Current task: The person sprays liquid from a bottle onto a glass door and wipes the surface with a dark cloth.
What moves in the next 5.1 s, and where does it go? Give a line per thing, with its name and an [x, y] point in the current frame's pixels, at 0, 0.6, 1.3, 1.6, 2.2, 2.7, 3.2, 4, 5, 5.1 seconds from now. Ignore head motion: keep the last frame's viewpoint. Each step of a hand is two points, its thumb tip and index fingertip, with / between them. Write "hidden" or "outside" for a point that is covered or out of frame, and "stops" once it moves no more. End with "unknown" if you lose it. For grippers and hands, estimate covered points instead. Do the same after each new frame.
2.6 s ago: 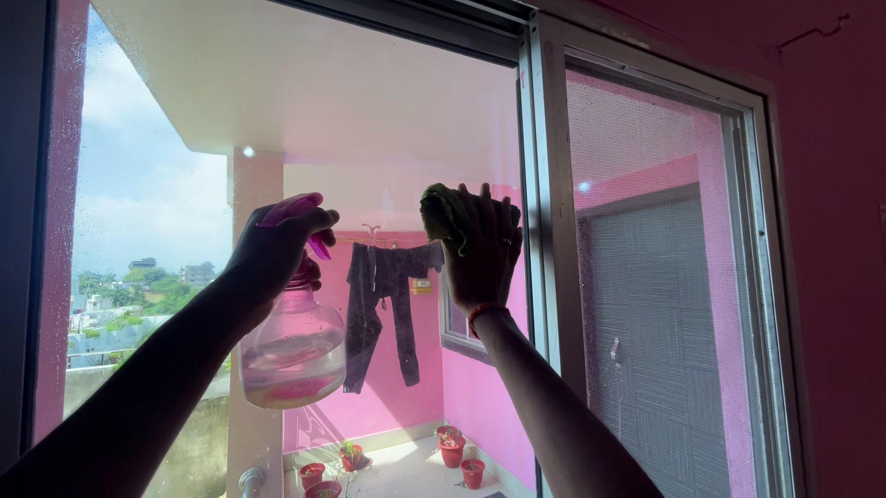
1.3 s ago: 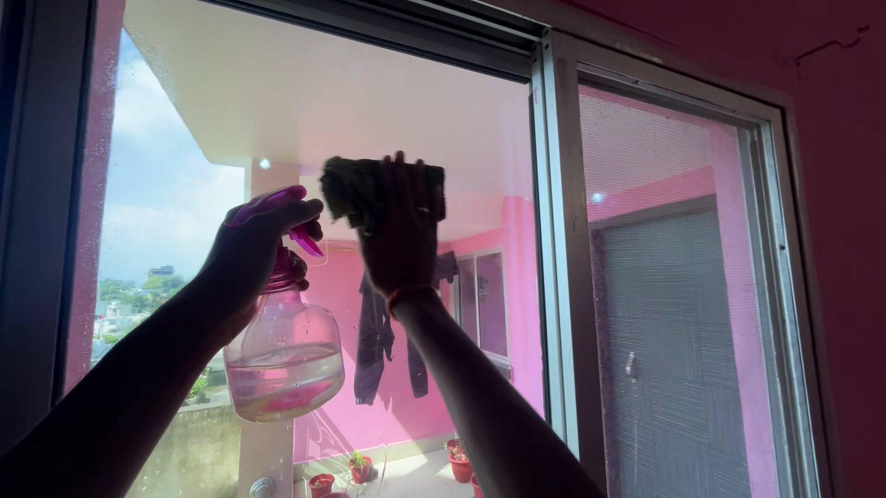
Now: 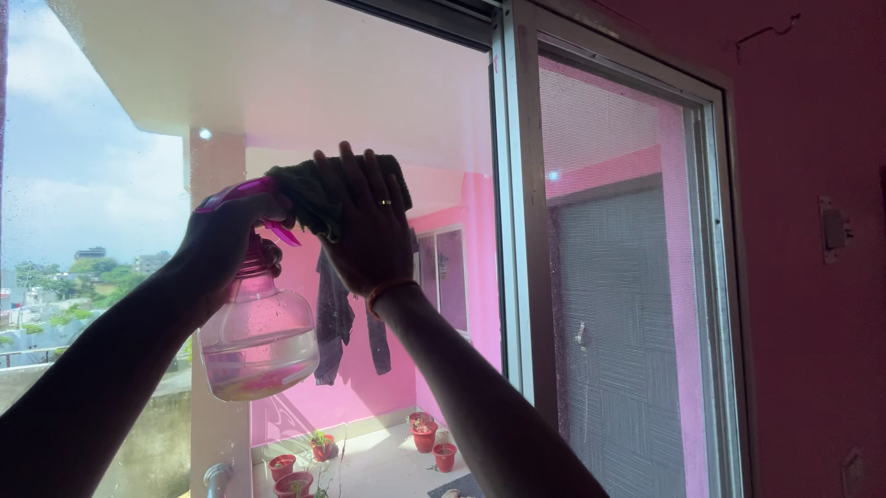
clear spray bottle with pink trigger: [255, 304] [244, 309] [244, 316] [248, 309] [250, 311] [245, 310] [245, 313] [250, 313] [261, 268] [258, 264]
dark green cloth: [339, 194] [436, 185] [423, 192] [435, 210] [348, 194] [404, 189] [342, 159] [359, 157] [341, 136] [313, 132]
left hand: [278, 209]/[284, 202] [259, 213]/[270, 187] [259, 221]/[267, 194] [258, 222]/[268, 194] [263, 217]/[271, 197] [258, 223]/[268, 194] [261, 221]/[273, 193] [266, 220]/[276, 194] [274, 172]/[279, 152] [269, 167]/[271, 157]
right hand: [312, 212]/[322, 151] [413, 197]/[438, 151] [399, 206]/[419, 155] [408, 225]/[436, 175] [326, 216]/[326, 162] [379, 205]/[402, 154] [323, 182]/[322, 123] [328, 181]/[326, 125] [317, 148]/[325, 95] [294, 160]/[294, 95]

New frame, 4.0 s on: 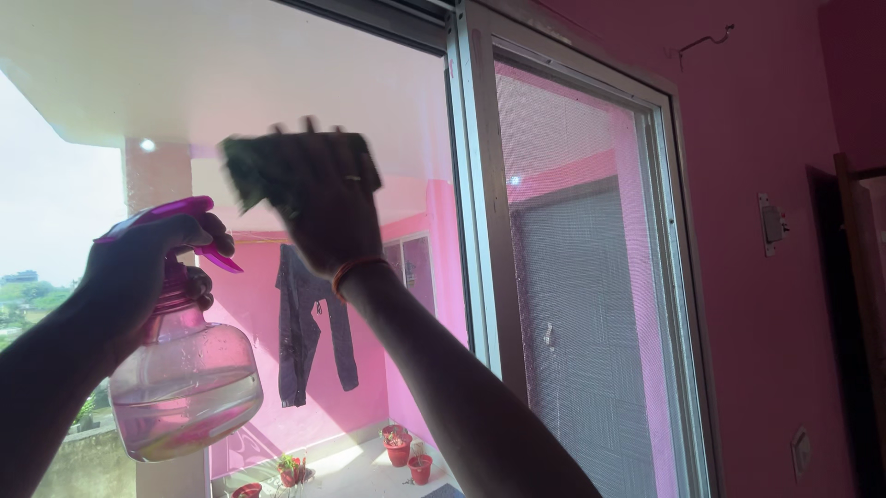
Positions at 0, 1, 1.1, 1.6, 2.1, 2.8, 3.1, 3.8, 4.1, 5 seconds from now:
clear spray bottle with pink trigger: [180, 340] [192, 290] [187, 285] [165, 286] [167, 282] [66, 230] [1, 238] outside outside outside
dark green cloth: [299, 167] [278, 146] [246, 141] [376, 134] [264, 111] [346, 139] [352, 139] [148, 106] [35, 129] outside
left hand: [196, 237]/[208, 208] [202, 184]/[209, 163] [196, 179]/[200, 168] [173, 177]/[188, 172] [175, 176]/[185, 150] [70, 99]/[82, 102] [10, 102]/[22, 116] outside outside outside
right hand: [266, 193]/[260, 134] [252, 158]/[258, 102] [227, 172]/[222, 102] [354, 153]/[368, 94] [231, 136]/[237, 65] [321, 157]/[333, 95] [321, 153]/[343, 98] [106, 126]/[111, 65] outside outside

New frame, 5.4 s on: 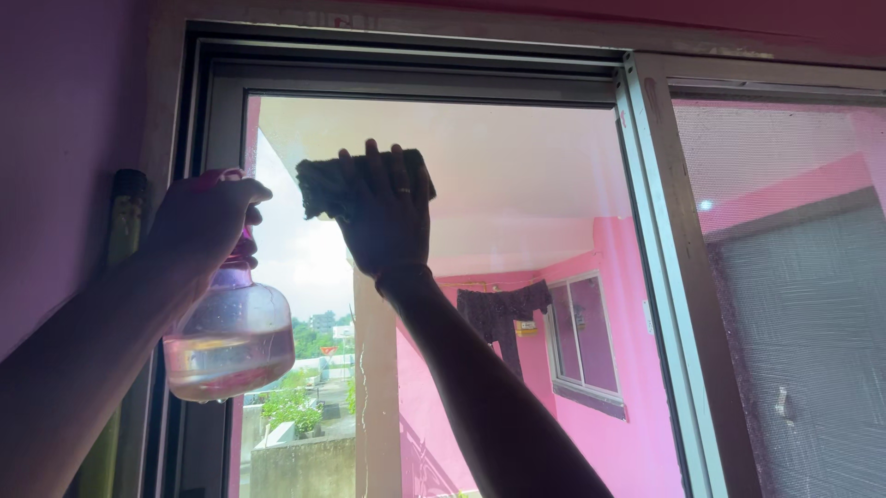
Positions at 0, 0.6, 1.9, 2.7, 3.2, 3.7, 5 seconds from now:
clear spray bottle with pink trigger: [230, 296] [211, 289] [188, 295] [202, 301] [216, 311] [187, 298] [258, 257]
dark green cloth: [364, 184] [279, 201] [383, 170] [342, 145] [286, 145] [257, 124] [379, 160]
left hand: [265, 193]/[260, 204] [241, 189]/[235, 194] [224, 197]/[218, 216] [241, 195]/[234, 208] [256, 206]/[247, 228] [227, 188]/[216, 218] [278, 157]/[279, 171]
right hand: [333, 207]/[346, 153] [242, 229]/[238, 186] [353, 195]/[370, 140] [315, 162]/[323, 113] [248, 176]/[263, 112] [219, 147]/[226, 81] [358, 179]/[366, 128]

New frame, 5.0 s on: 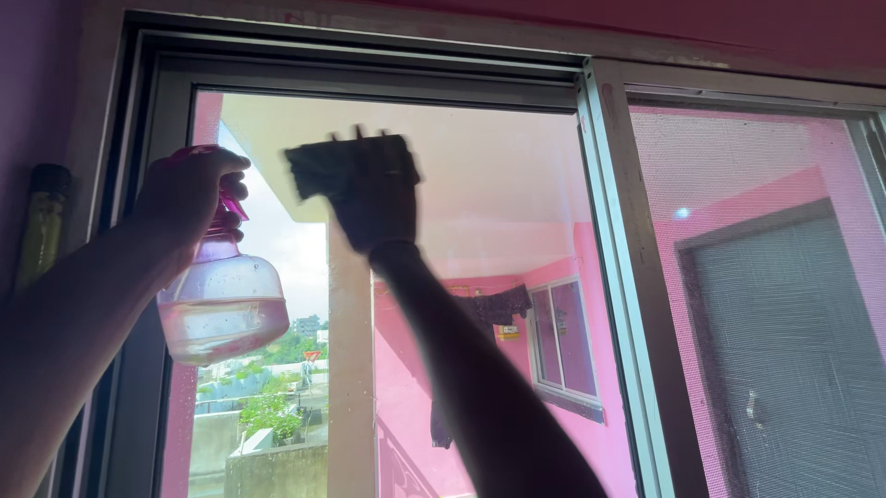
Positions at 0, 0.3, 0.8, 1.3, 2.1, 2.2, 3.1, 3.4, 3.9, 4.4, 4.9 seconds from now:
clear spray bottle with pink trigger: [219, 266] [227, 265] [232, 252] [252, 237] [304, 230] [313, 229] [337, 232] [343, 231] [366, 230] [375, 224] [389, 220]
dark green cloth: [350, 166] [420, 159] [321, 175] [480, 139] [463, 148] [497, 154] [464, 153] [529, 153] [434, 161] [552, 152] [471, 140]
left hand: [241, 163]/[243, 176] [247, 165]/[249, 177] [246, 156]/[255, 164] [272, 140]/[275, 151] [319, 133]/[321, 143] [327, 131]/[328, 140] [351, 143]/[354, 147] [358, 140]/[360, 146] [377, 142]/[380, 148] [388, 135]/[387, 139] [403, 133]/[405, 138]
right hand: [328, 185]/[336, 133] [386, 175]/[408, 125] [295, 193]/[292, 149] [454, 151]/[472, 107] [444, 168]/[451, 115] [476, 176]/[487, 123] [452, 168]/[452, 119] [508, 171]/[525, 121] [420, 185]/[416, 135] [530, 173]/[547, 123] [457, 159]/[454, 117]

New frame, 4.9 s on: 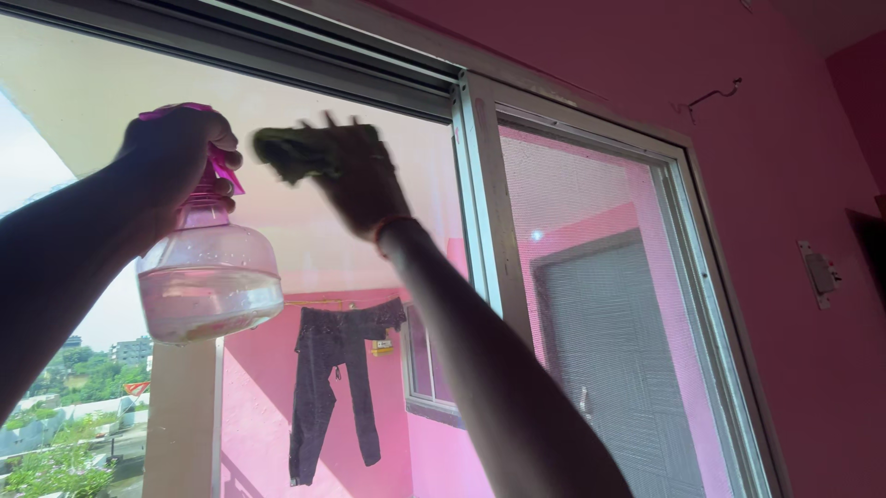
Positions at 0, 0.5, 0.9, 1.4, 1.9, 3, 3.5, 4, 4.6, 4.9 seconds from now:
clear spray bottle with pink trigger: [206, 235] [236, 260] [227, 263] [221, 275] [236, 308] [283, 401] [233, 456] [185, 477] [84, 495] [98, 488]
dark green cloth: [318, 152] [414, 152] [309, 153] [404, 147] [323, 242] [401, 267] [417, 276] [404, 281] [232, 348] [371, 327]
left hand: [227, 135]/[232, 140] [255, 165]/[260, 166] [244, 165]/[250, 170] [237, 173]/[242, 177] [247, 203]/[254, 205] [294, 303]/[286, 267] [256, 337]/[255, 313] [239, 356]/[233, 332] [144, 354]/[145, 337] [151, 359]/[147, 327]
right hand: [302, 171]/[299, 124] [390, 162]/[412, 128] [293, 173]/[292, 122] [383, 162]/[398, 116] [304, 263]/[300, 205] [383, 289]/[395, 234] [399, 289]/[415, 246] [389, 296]/[402, 248] [191, 367]/[207, 304] [349, 347]/[363, 293]

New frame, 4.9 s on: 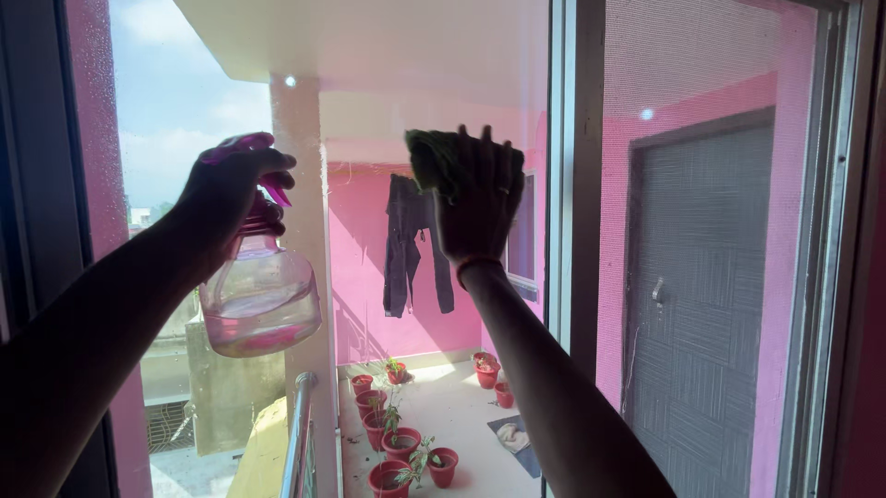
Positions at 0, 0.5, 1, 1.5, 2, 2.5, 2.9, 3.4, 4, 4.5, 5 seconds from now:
clear spray bottle with pink trigger: [257, 257] [257, 264] [214, 280] [188, 287] [173, 279] [139, 280] [89, 291] [43, 297] [53, 296] [26, 347] [127, 348]
dark green cloth: [462, 165] [399, 171] [393, 190] [331, 185] [337, 191] [288, 202] [205, 223] [150, 247] [141, 246] [236, 266] [227, 291]
left hand: [283, 164]/[275, 141] [273, 171]/[271, 155] [233, 185]/[221, 157] [213, 191]/[200, 163] [196, 175]/[186, 152] [170, 177]/[159, 147] [121, 191]/[116, 178] [83, 191]/[80, 159] [85, 175]/[81, 150] [83, 232]/[74, 196] [167, 250]/[147, 210]
right hand: [440, 182]/[457, 129] [368, 181]/[392, 128] [364, 205]/[375, 153] [297, 202]/[319, 148] [313, 205]/[324, 151] [252, 213]/[271, 158] [164, 243]/[162, 191] [74, 271]/[86, 223] [78, 268]/[92, 225] [200, 287]/[210, 237] [186, 314]/[194, 263]

